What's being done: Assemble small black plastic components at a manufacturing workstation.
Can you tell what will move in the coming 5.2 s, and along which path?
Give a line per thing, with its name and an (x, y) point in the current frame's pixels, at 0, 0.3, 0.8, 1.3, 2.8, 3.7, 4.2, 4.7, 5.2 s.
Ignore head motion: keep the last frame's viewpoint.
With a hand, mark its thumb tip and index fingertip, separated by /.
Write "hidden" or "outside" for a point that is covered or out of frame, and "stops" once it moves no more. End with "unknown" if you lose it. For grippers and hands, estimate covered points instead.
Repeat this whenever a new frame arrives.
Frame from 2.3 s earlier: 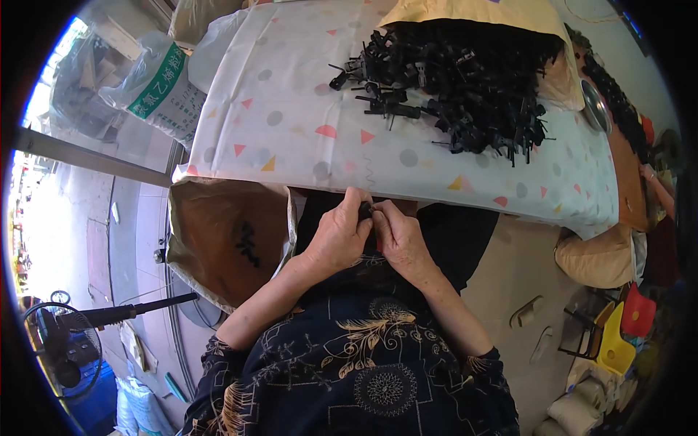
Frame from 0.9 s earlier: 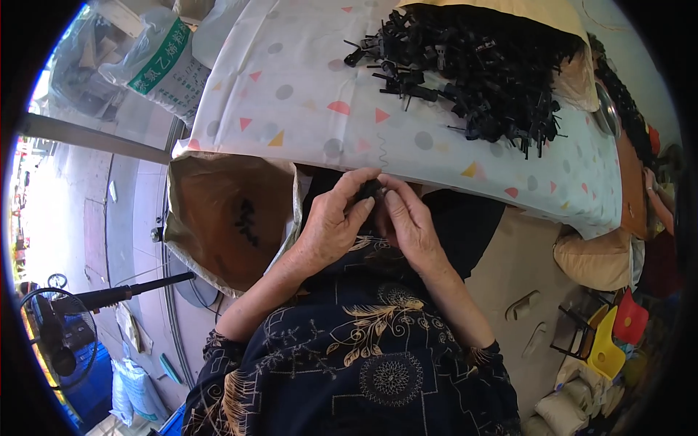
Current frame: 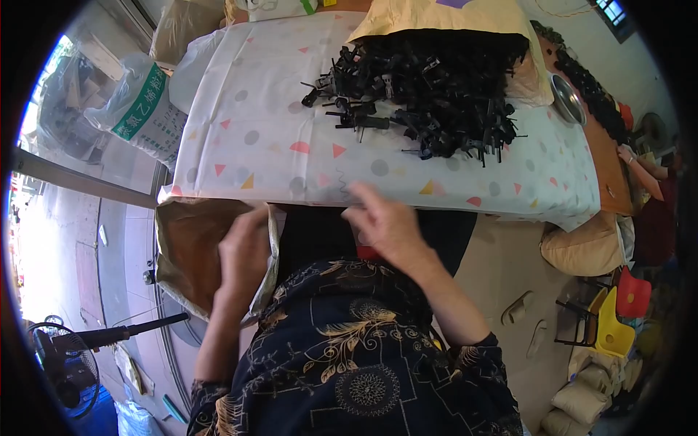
small black plastic part: (226, 248) (206, 253) (221, 250) hidden hidden hidden hidden hidden hidden
small black plastic part: hidden hidden hidden (380, 90) (326, 226) (334, 230) (323, 228) (311, 230) hidden
thin metal trimming blade: hidden hidden hidden (386, 73) hidden (355, 210) hidden hidden hidden
left hand: (264, 230)/(266, 211) (207, 260)/(204, 243) (218, 259)/(212, 244) (244, 227)/(247, 213) (323, 233)/(326, 208) (327, 229)/(336, 208) (330, 242)/(324, 217) (315, 239)/(307, 221) (241, 243)/(229, 217)
right hand: (356, 210)/(361, 185) (423, 131)/(433, 118) (395, 109)/(399, 95) (378, 97)/(383, 93) (332, 226)/(326, 208) (343, 220)/(341, 220) (336, 231)/(334, 233) (317, 230)/(316, 230) (361, 140)/(367, 121)

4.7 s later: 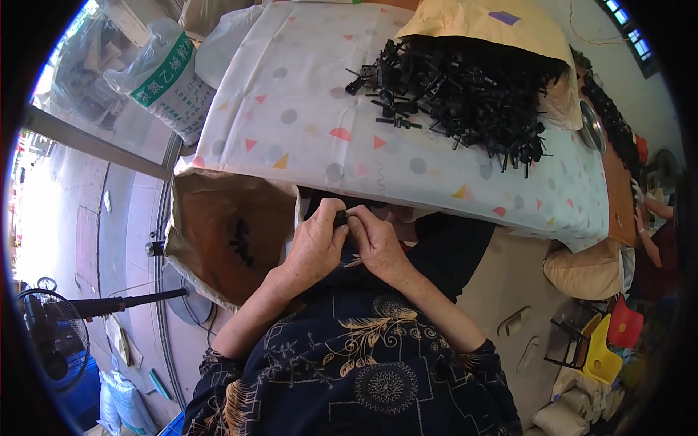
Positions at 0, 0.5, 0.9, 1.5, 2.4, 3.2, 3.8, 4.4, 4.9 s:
small black plastic part: hidden hidden (412, 126) (415, 107) (375, 200) (367, 212) (375, 215) (371, 218) (364, 208)
small black plastic part: hidden hidden (394, 118) (392, 112) (389, 131) stops
thin metal trimming blade: hidden hidden (429, 110) (436, 95) hidden hidden (406, 203) (392, 207) (368, 212)
left hand: (344, 228)/(339, 209) (263, 224)/(254, 196) (337, 194)/(332, 163) (361, 101)/(365, 95) (387, 213)/(383, 185) (368, 218)/(370, 199) (367, 212)/(380, 191) (373, 230)/(381, 199) (361, 222)/(365, 194)
right hand: (349, 219)/(346, 219) (400, 135)/(408, 118) (423, 115)/(417, 124) (431, 98)/(417, 101) (400, 205)/(392, 210) (374, 216)/(370, 206) (395, 212)/(389, 203) (380, 217)/(373, 204) (374, 213)/(363, 194)

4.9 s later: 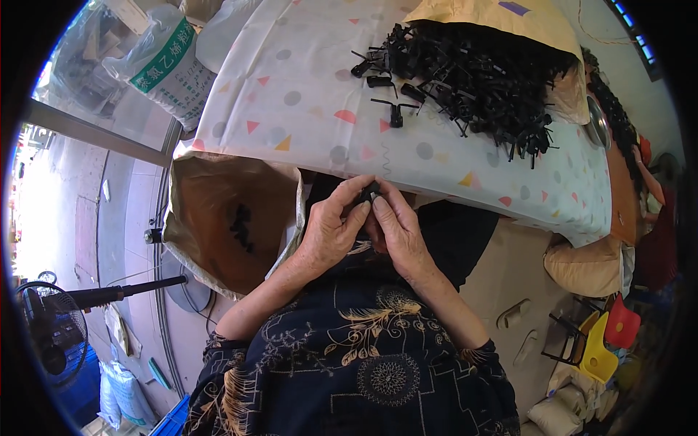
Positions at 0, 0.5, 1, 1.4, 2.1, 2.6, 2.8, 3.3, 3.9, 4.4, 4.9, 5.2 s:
small black plastic part: (369, 193) (376, 193) (376, 193) (352, 194) hidden hidden hidden hidden hidden hidden hidden hidden
small black plastic part: (396, 117) (396, 117) (396, 117) (396, 117) (396, 117) (395, 141) (373, 197) (366, 207) (353, 214) (356, 208) (363, 208) (366, 225)
thin metal trimming blade: (373, 197) (380, 197) (379, 196) (350, 195) hidden hidden hidden hidden hidden hidden hidden (385, 204)
left hand: (366, 207)/(370, 179) (371, 206)/(376, 178) (371, 206)/(380, 178) (340, 203)/(350, 181) (322, 191)/(324, 173) (335, 164)/(360, 169) (350, 172)/(382, 180) (368, 213)/(378, 195) (362, 224)/(359, 203) (360, 211)/(357, 191) (354, 206)/(366, 183) (364, 223)/(378, 203)
right hand: (379, 198)/(368, 178) (386, 201)/(373, 182) (381, 201)/(373, 181) (352, 198)/(343, 183) (396, 123)/(414, 121) (407, 152)/(409, 137) (393, 200)/(382, 176) (383, 216)/(381, 192) (369, 220)/(366, 215) (366, 210)/(363, 200) (382, 205)/(375, 197) (372, 220)/(363, 211)

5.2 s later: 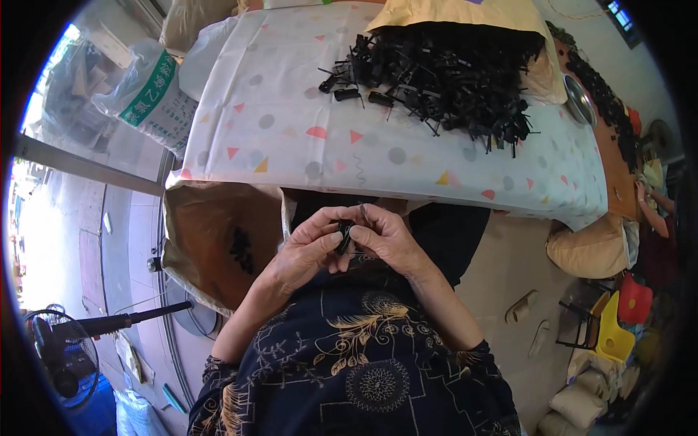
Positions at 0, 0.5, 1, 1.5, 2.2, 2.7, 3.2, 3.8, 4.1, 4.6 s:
small black plastic part: (344, 234) (339, 213) (342, 213) (326, 215) hidden hidden hidden hidden hidden hidden
small black plastic part: (381, 99) (381, 99) (381, 99) (381, 99) (379, 102) (355, 183) (340, 196) (347, 205) (325, 201) (347, 214)
thin metal trimming blade: (363, 213) (352, 216) (345, 216) (376, 170) (416, 112) (383, 172) hidden hidden hidden hidden
left hand: (342, 233)/(356, 212) (340, 229)/(341, 200) (340, 226)/(344, 198) (308, 224)/(312, 203) (317, 197)/(301, 155) (355, 195)/(355, 158) (348, 209)/(344, 180) (345, 216)/(344, 196) (337, 202)/(334, 185) (341, 213)/(354, 190)
right hand: (351, 229)/(343, 221) (356, 219)/(344, 208) (350, 220)/(339, 204) (334, 217)/(328, 197) (398, 121)/(394, 121) (366, 183)/(363, 186) (358, 199)/(357, 200) (351, 206)/(350, 203) (354, 200)/(348, 196) (361, 205)/(357, 201)

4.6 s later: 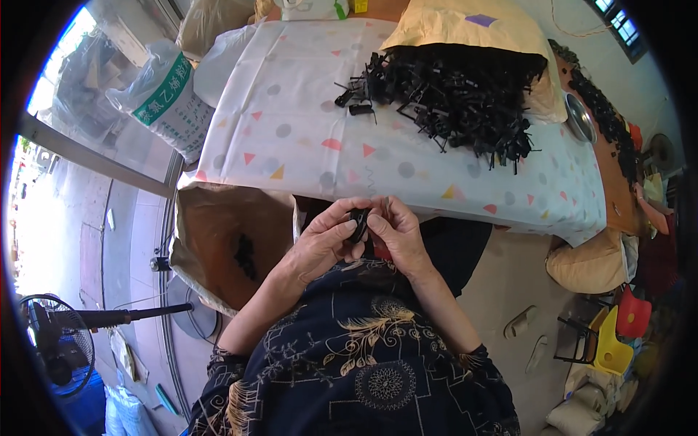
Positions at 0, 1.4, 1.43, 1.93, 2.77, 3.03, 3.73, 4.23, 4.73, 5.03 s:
small black plastic part: (358, 223) (349, 222) (347, 221) (249, 236) hidden hidden hidden hidden hidden hidden
small black plastic part: (360, 110) (360, 110) (360, 110) (360, 110) (357, 183) (348, 198) (341, 218) (326, 203) (336, 237) (348, 232)
left hand: (352, 222)/(365, 201) (346, 227)/(352, 204) (344, 226)/(350, 204) (253, 241)/(247, 220) (366, 194)/(360, 166) (358, 210)/(352, 186) (340, 225)/(341, 207) (326, 201)/(328, 180) (334, 236)/(344, 212) (352, 242)/(358, 214)
right hand: (371, 216)/(367, 212) (354, 219)/(345, 207) (350, 220)/(342, 208) (380, 128)/(377, 117) (367, 184)/(366, 181) (369, 197)/(367, 196) (349, 219)/(350, 213) (349, 207)/(348, 207) (342, 231)/(331, 218) (353, 229)/(350, 221)

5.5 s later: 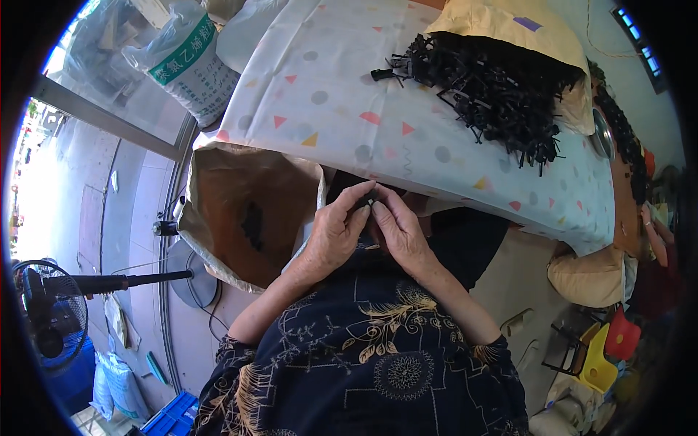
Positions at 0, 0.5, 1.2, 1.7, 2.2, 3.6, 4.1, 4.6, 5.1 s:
small black plastic part: (382, 74) (382, 74) (409, 79) (390, 119) (365, 173) (344, 184) (373, 217) (372, 211) (363, 198)
thin metal trimming blade: (370, 203) hidden hidden hidden hidden hidden (396, 195) (382, 197) (369, 198)
left hand: (365, 208)/(370, 182) (351, 202)/(361, 179) (321, 180)/(310, 148) (359, 166)/(355, 129) (372, 181)/(369, 159) (358, 195)/(356, 178) (368, 213)/(386, 191) (370, 222)/(379, 191) (363, 211)/(367, 182)
right hand: (377, 204)/(366, 189) (360, 197)/(351, 185) (409, 85)/(415, 95) (373, 150)/(388, 167) (379, 164)/(373, 157) (375, 192)/(369, 186) (384, 206)/(377, 197) (379, 203)/(374, 192) (373, 201)/(362, 187)

